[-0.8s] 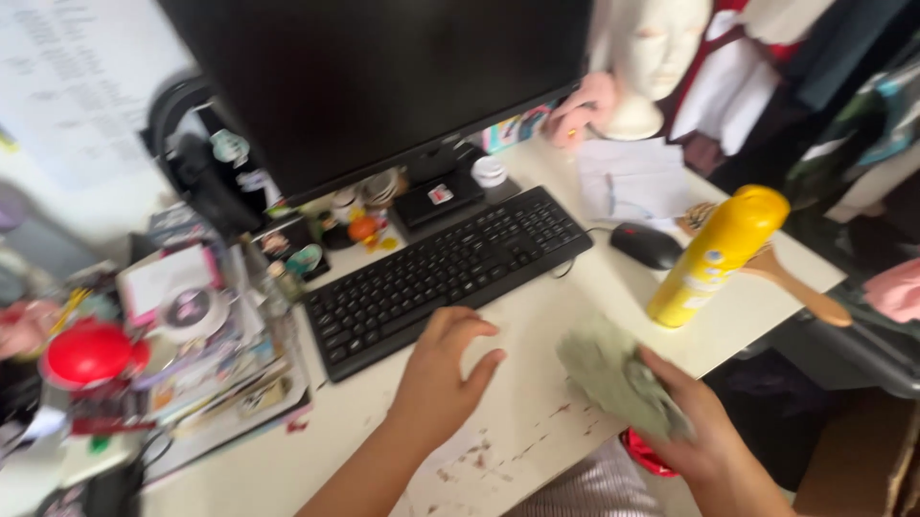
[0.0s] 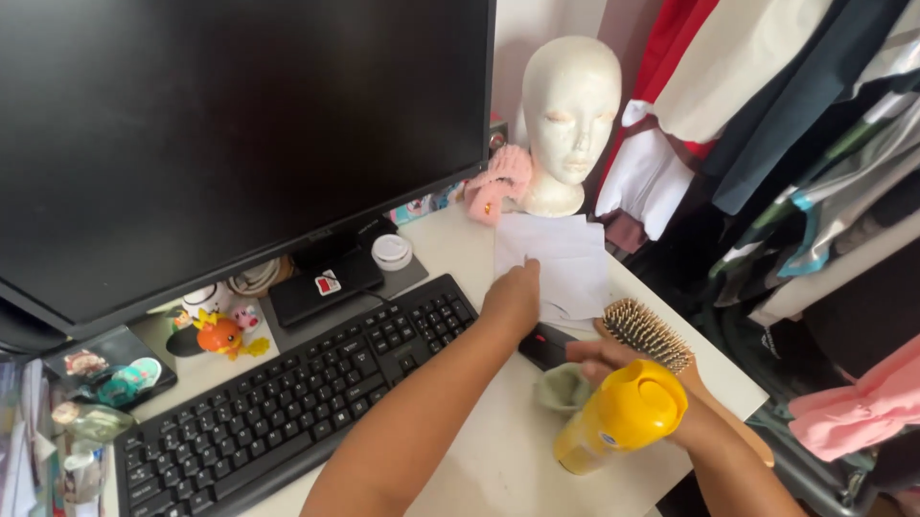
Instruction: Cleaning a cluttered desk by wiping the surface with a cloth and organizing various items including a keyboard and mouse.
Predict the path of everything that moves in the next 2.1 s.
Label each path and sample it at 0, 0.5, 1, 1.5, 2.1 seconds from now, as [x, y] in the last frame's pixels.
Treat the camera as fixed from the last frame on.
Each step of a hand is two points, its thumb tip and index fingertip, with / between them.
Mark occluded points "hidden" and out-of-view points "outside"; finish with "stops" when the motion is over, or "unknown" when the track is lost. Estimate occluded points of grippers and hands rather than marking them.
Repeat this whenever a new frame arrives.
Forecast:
white paper sheets: [553, 264] [541, 269] [543, 269] [550, 265] [568, 211]
thin light blue stick: [526, 260] [522, 330] [520, 349] stops
left hand: [535, 299]/[530, 278] [516, 352]/[505, 338] [505, 302]/[485, 287] [514, 276]/[484, 259] [522, 216]/[491, 186]
right hand: [573, 369]/[564, 352] [561, 258]/[603, 262] [576, 260]/[592, 250] [577, 259]/[582, 236] [594, 215]/[625, 165]

